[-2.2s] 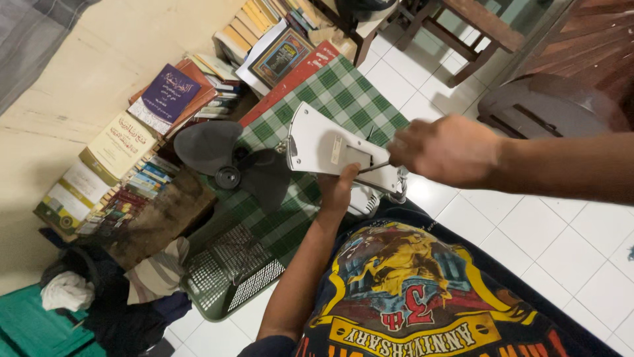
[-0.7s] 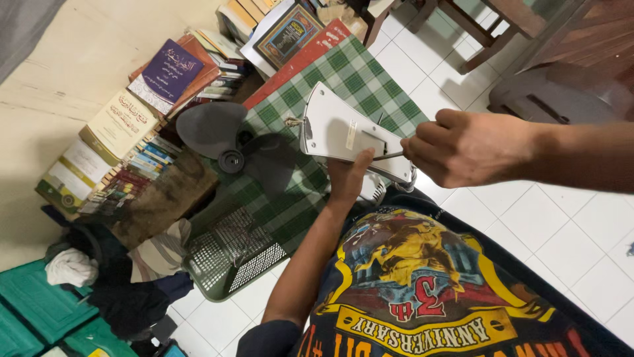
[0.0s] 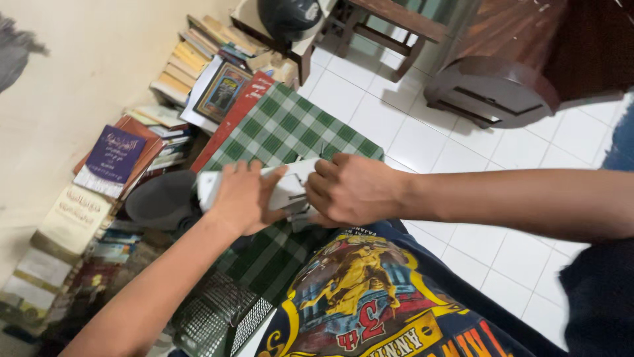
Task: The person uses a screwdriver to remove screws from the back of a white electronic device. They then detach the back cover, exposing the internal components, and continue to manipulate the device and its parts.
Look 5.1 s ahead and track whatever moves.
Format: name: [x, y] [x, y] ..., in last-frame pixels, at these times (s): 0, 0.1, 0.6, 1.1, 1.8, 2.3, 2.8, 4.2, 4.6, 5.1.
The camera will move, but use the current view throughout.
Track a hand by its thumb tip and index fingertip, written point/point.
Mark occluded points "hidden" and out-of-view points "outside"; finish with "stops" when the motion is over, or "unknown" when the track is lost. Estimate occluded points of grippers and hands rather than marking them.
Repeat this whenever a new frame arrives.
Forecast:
white fan base and body: [267, 189] [267, 198] [288, 248] [285, 267] [290, 264] [291, 265] [292, 261] [292, 251] [298, 262] [292, 268]
brown-handled screwdriver: [309, 195] [307, 194] [304, 180] [288, 208] [316, 203] [307, 207] [306, 193] hidden hidden [298, 200]
left hand: [287, 216]/[284, 164] [293, 218]/[277, 162] [306, 232]/[274, 201] [304, 239]/[298, 209] [319, 228]/[322, 223] [322, 231]/[322, 217] [314, 221]/[312, 209] [290, 218]/[289, 214] [306, 216]/[309, 204] [316, 228]/[314, 211]
right hand: [319, 210]/[327, 189] [306, 197]/[319, 182] [287, 171]/[284, 184] [271, 185]/[284, 209] [319, 179]/[312, 194] [302, 171]/[301, 199] [314, 162]/[303, 187] [266, 156]/[276, 189] [279, 162]/[284, 192] [272, 167]/[293, 201]

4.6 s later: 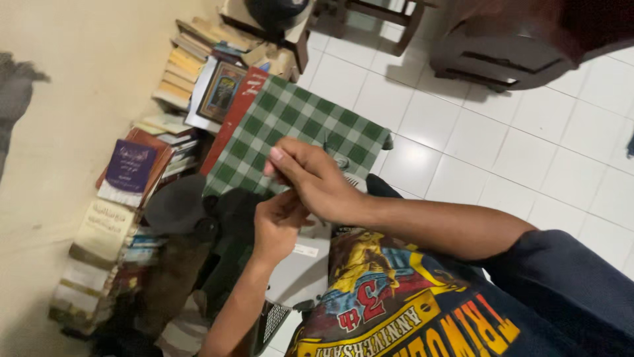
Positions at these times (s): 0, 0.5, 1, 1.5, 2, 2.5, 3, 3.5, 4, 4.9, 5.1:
white fan base and body: [305, 248] [299, 254] [297, 256] [294, 256] [293, 256] [294, 253] stops
brown-handled screwdriver: hidden [294, 190] [299, 189] [287, 200] [287, 192] [284, 201] [286, 192] [285, 189] [284, 192] [291, 192] [285, 193]
left hand: [309, 203]/[311, 192] [318, 214]/[315, 199] [316, 215]/[314, 200] [310, 210]/[298, 208] [315, 216]/[312, 206] [307, 206]/[305, 199] [307, 205]/[299, 194] [309, 202]/[301, 185] [312, 202]/[298, 186] [293, 201]/[296, 189] [292, 202]/[297, 187]
right hand: [272, 155]/[281, 183] [265, 161]/[289, 192] [266, 170]/[295, 190] [264, 167]/[279, 195] [259, 171]/[289, 194] [254, 179]/[262, 178] [281, 191]/[269, 165] [283, 185]/[268, 163] [283, 190]/[265, 165] [286, 195]/[285, 164] [286, 202]/[282, 168]

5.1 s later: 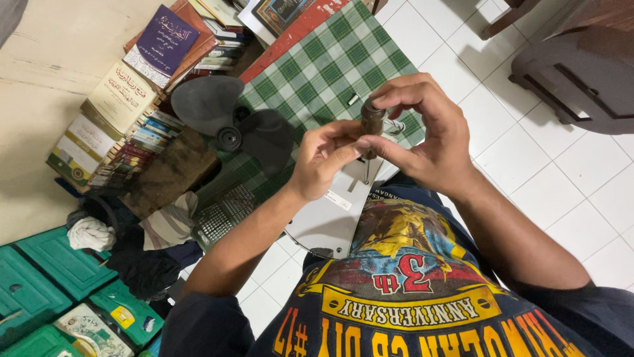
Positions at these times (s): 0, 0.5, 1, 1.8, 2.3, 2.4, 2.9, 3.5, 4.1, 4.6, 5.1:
white fan base and body: [334, 198] [332, 200] [332, 201] [331, 200] [333, 198] [335, 196] [337, 195] [335, 193] [357, 192] [374, 202] [367, 195]
brown-handled screwdriver: [371, 134] [376, 135] [376, 136] [369, 138] [372, 136] [378, 130] [416, 143] [386, 143] [409, 84] [449, 69] [476, 88]
small metal screw: hidden hidden hidden hidden hidden hidden hidden [363, 148] hidden hidden [387, 81]
left hand: [355, 149]/[365, 135] [361, 156]/[366, 139] [369, 170]/[367, 143] [363, 165]/[352, 138] [363, 187]/[360, 167] [361, 185]/[356, 177] [364, 178]/[356, 174] [359, 145]/[360, 143] [376, 161]/[363, 137] [388, 166]/[372, 145] [370, 161]/[367, 131]
right hand: [364, 145]/[383, 104] [369, 130]/[393, 100] [356, 146]/[389, 106] [373, 131]/[386, 112] [371, 129]/[391, 93] [390, 114]/[409, 84] [394, 105]/[380, 92] [364, 153]/[367, 149] [392, 89]/[405, 94] [447, 55]/[445, 58] [481, 75]/[483, 74]

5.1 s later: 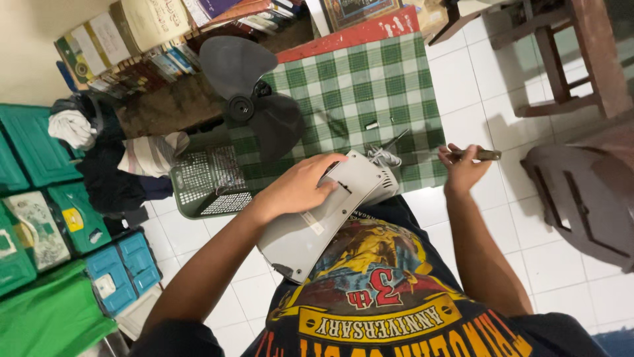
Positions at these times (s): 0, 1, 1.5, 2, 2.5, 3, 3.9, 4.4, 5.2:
white fan base and body: [322, 214] [308, 208] [303, 213] [304, 211] [309, 206] [308, 205] [300, 206] stops
brown-handled screwdriver: [462, 155] [372, 136] [340, 160] [326, 152] [327, 150] [317, 150] [310, 143] [315, 134] [301, 140]
left hand: [336, 185]/[344, 158] [320, 173]/[330, 165] [311, 183]/[320, 179] [320, 171]/[328, 170] [321, 166]/[325, 165] [324, 170]/[322, 167] [312, 166]/[318, 160] [310, 167]/[322, 159] [315, 169]/[313, 164]
right hand: [470, 146]/[473, 146] [368, 140]/[415, 103] [335, 171]/[358, 142] [335, 153]/[343, 123] [328, 138]/[330, 119] [328, 132]/[322, 113] [313, 130]/[309, 99] [326, 123]/[325, 94] [306, 138]/[305, 106]

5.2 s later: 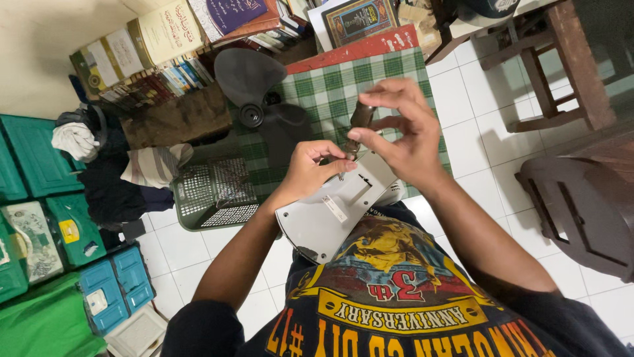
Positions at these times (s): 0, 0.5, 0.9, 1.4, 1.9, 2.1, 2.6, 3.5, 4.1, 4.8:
brown-handled screwdriver: [358, 130] [359, 128] [359, 126] [358, 129] [355, 124] [357, 124] [374, 120] [373, 122] [367, 132] [364, 132]
right hand: [361, 129]/[365, 98] [365, 120]/[370, 86] [363, 122]/[370, 85] [359, 128]/[362, 91] [339, 138]/[356, 101] [346, 141]/[379, 85] [360, 139]/[410, 72] [368, 135]/[399, 80] [363, 140]/[382, 97] [369, 142]/[378, 98]

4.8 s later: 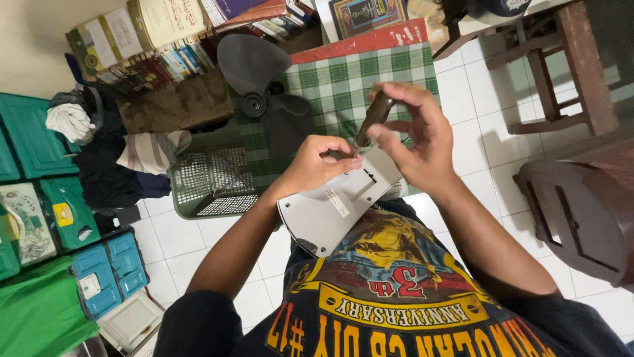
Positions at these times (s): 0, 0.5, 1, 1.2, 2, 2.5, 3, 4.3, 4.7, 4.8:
brown-handled screwdriver: [371, 124] [371, 121] [372, 114] [406, 104] [361, 170] [354, 167] [354, 162] [434, 118] [424, 119] [420, 119]
left hand: [357, 165]/[357, 161] [356, 162]/[354, 159] [362, 168]/[351, 159] [351, 169]/[353, 162] [337, 157]/[342, 144] [334, 155]/[342, 147] [341, 162]/[353, 152] [361, 175]/[379, 147] [364, 173]/[378, 150] [363, 173]/[375, 151]
right hand: [376, 134]/[389, 89] [367, 130]/[388, 87] [357, 130]/[381, 76] [395, 108]/[400, 78] [364, 179]/[359, 171] [351, 183]/[358, 173] [357, 179]/[358, 168] [435, 113]/[452, 82] [419, 121]/[440, 84] [413, 124]/[439, 83]

